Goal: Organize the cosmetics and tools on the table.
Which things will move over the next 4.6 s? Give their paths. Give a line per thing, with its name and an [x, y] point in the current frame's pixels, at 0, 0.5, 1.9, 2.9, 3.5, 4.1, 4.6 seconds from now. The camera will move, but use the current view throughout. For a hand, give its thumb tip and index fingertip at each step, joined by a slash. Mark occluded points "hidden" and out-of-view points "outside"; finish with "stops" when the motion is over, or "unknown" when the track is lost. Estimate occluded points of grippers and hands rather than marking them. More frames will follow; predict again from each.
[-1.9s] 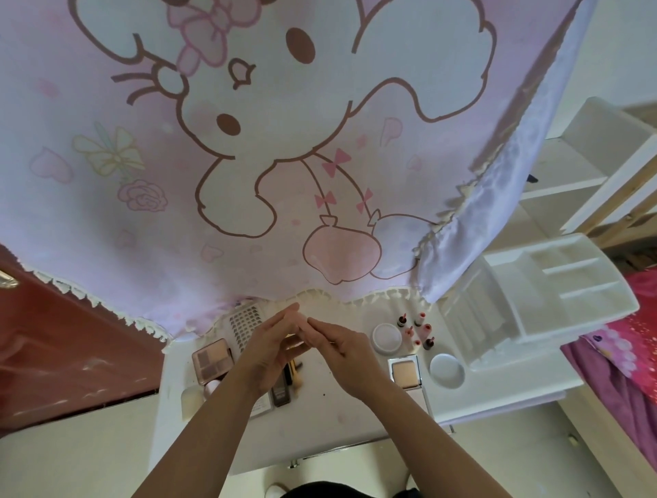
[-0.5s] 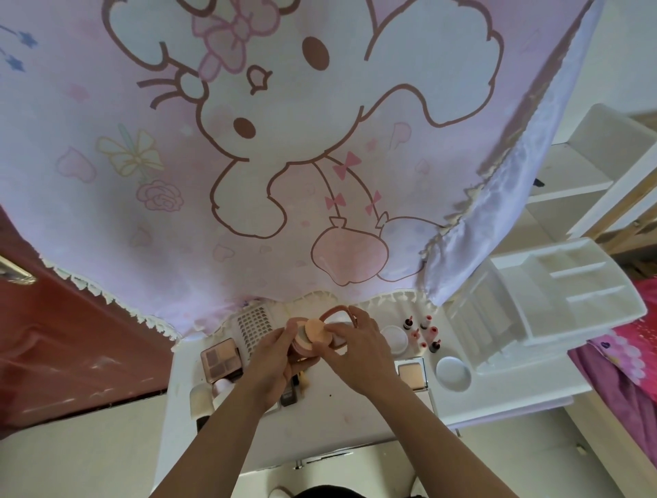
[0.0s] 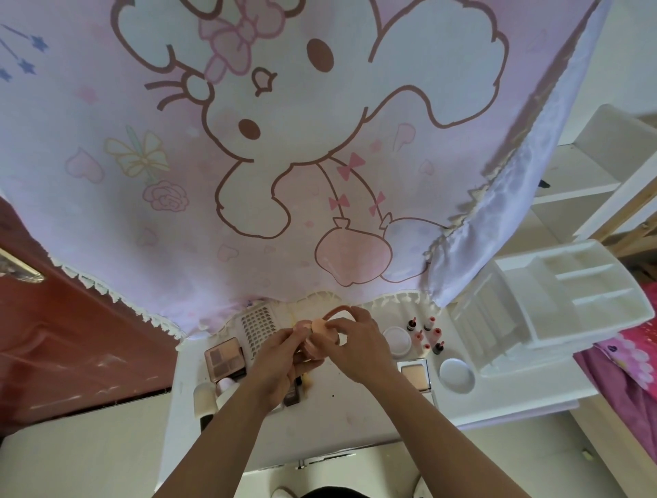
round pink powder compact: [311, 344] [315, 337] [370, 384] stops
round peach powder puff: [322, 330] [333, 320] [367, 365] stops
black eyeliner pen: [295, 365] [295, 365] [295, 365] [295, 365] [303, 345] [300, 324] [278, 311]
black eyeliner cap: hidden hidden hidden hidden hidden [322, 341] [346, 330]
left hand: [305, 326]/[315, 332] [299, 329]/[309, 333] [365, 397]/[356, 390] [287, 394]/[283, 370] [271, 390]/[275, 371] [281, 300]/[289, 299] [253, 289]/[258, 296]
right hand: [317, 333]/[326, 323] [350, 315]/[347, 319] [387, 401]/[387, 395] [306, 364]/[304, 367] [307, 359]/[308, 373] [317, 336]/[308, 342] [335, 327]/[332, 331]

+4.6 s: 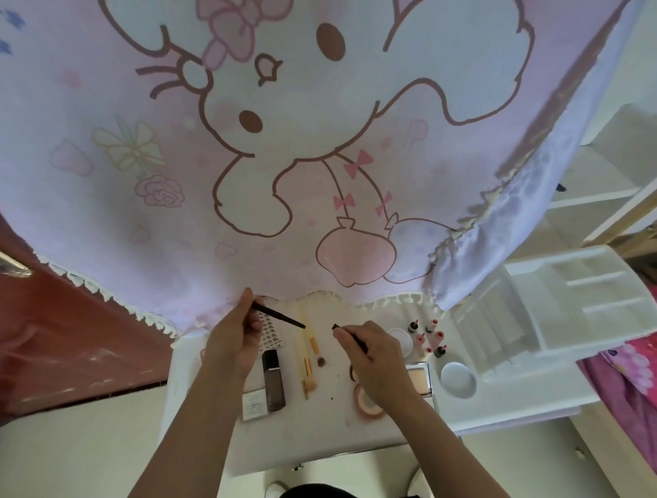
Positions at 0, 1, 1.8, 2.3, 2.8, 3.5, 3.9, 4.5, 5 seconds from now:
black eyeliner pen: [277, 314] [314, 342] [340, 338] [359, 336] stops
black eyeliner cap: [349, 337] [364, 321] [372, 334] [365, 342] stops
long black makeup pencil: hidden hidden hidden hidden hidden [328, 476] [328, 476] [328, 476] [324, 458]
red makeup pen: hidden hidden hidden hidden hidden outside outside outside [288, 470]
left hand: [252, 291]/[257, 298] [292, 351]/[299, 336] [345, 352]/[340, 348] [337, 338]/[341, 345] [303, 322]/[292, 300] outside/[324, 488] outside outside [293, 480]/[293, 457]
right hand: [338, 333]/[334, 338] [355, 321]/[349, 315] [376, 338]/[378, 344] [373, 332]/[377, 337] [383, 328]/[400, 303] outside/[460, 469] outside outside/[344, 491] [332, 476]/[327, 453]

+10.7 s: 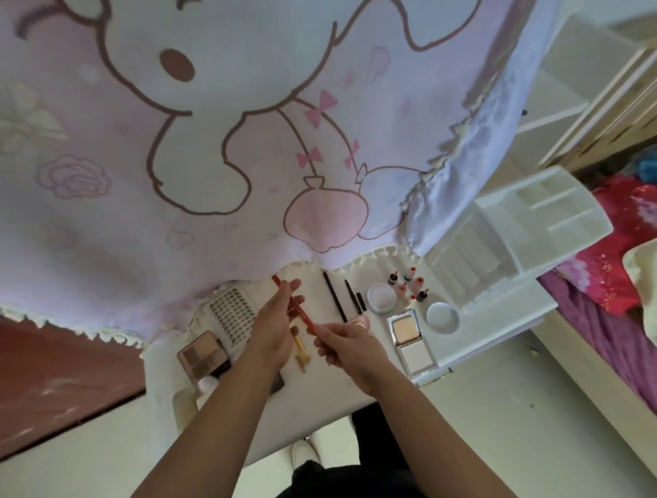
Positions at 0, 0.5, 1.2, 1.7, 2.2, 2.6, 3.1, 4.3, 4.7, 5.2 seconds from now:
red makeup pen: [297, 306] [299, 312] [310, 319] [336, 312] [370, 297] [351, 289] [331, 308] [336, 304] stops
red pen cap: hidden hidden [296, 299] [255, 298] [313, 310] [321, 302] [313, 308] [334, 304] stops
yellow brush with dark bristles: [293, 308] [293, 308] [293, 308] [293, 308] [293, 308] [293, 308] [293, 308] [299, 315] [297, 313] [320, 302]
left hand: [285, 283]/[304, 284] [291, 291]/[296, 298] [289, 290]/[303, 294] [251, 283]/[257, 293] [313, 315]/[316, 311] [324, 301]/[323, 303] [316, 305]/[317, 311] [275, 355]/[279, 338] [268, 348]/[270, 332] [285, 337]/[295, 329]
right hand: [317, 327]/[309, 335] [317, 314]/[317, 346] [315, 311]/[303, 334] [338, 311]/[325, 324] [369, 299]/[370, 313] [349, 289]/[349, 289] [329, 308]/[336, 310] [313, 323]/[308, 315] [299, 311]/[299, 298] [316, 298]/[313, 292]

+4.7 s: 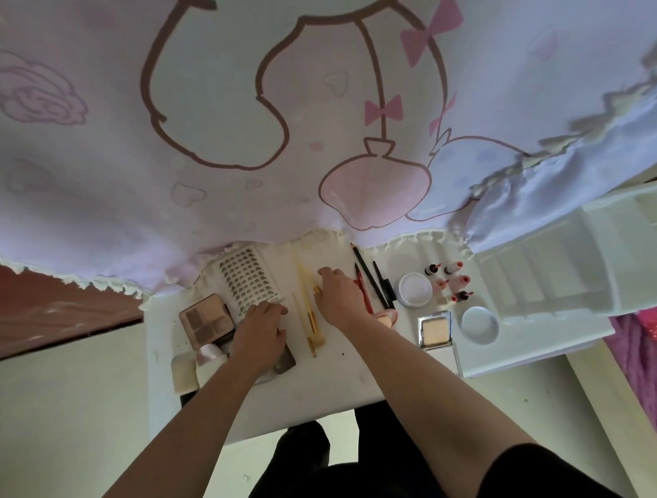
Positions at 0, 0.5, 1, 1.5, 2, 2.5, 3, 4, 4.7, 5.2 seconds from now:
yellow brush with dark bristles: [315, 286] [344, 282] [372, 274] [358, 340] [362, 358] stops
yellow brush with pale bristles: [311, 317] [315, 327] [307, 288] [335, 350] [352, 357] stops
thin yellow makeup brush: [306, 331] [306, 331] [306, 331] [306, 331] [306, 331] [306, 331] [315, 340] [323, 359] [347, 365] [346, 361]
left hand: [279, 326]/[283, 307] [299, 315]/[312, 308] [302, 293]/[306, 287] [337, 357]/[337, 352] [342, 356]/[336, 353] [325, 346]/[332, 336] [296, 329]/[306, 327] [324, 349]/[322, 348] [346, 358]/[343, 358] [347, 356]/[349, 368]
right hand: [319, 291]/[321, 274] [343, 283]/[340, 274] [383, 274]/[361, 263] [360, 363]/[356, 355] [366, 386]/[370, 375] [372, 374]/[375, 371] [338, 387]/[340, 365] [347, 398]/[343, 374] [398, 394]/[392, 377] [399, 391]/[393, 378]

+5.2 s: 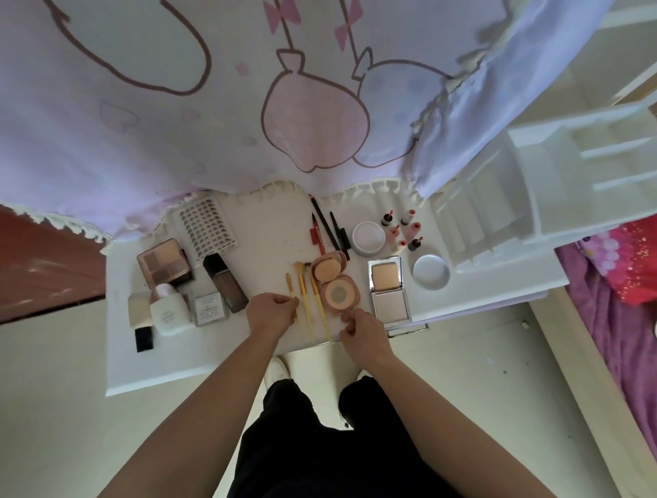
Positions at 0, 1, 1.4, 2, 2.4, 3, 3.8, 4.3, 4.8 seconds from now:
thin yellow makeup brush: [293, 299] [283, 298] stops
brown foundation bottle: [227, 284] [227, 284] [219, 283] [165, 275] [174, 264] [236, 258] [294, 197] stops
square black bottle cap: [215, 265] [215, 265] [214, 266] [159, 258] [171, 243] [155, 228] [260, 208] [266, 205] [266, 205]
left hand: [298, 298]/[298, 309] [152, 270]/[151, 289] [170, 276]/[169, 282] [154, 224]/[169, 252] [170, 198]/[165, 235] [146, 191]/[156, 226] [256, 214]/[258, 204] [227, 219]/[227, 205] [118, 298]/[117, 284]
right hand: [348, 332]/[344, 321] [251, 271]/[256, 260] [217, 281]/[241, 272] [170, 281]/[169, 270] [163, 289]/[167, 276] [218, 286]/[232, 275] [286, 199]/[291, 196] [290, 222]/[302, 210] [192, 288]/[197, 271]

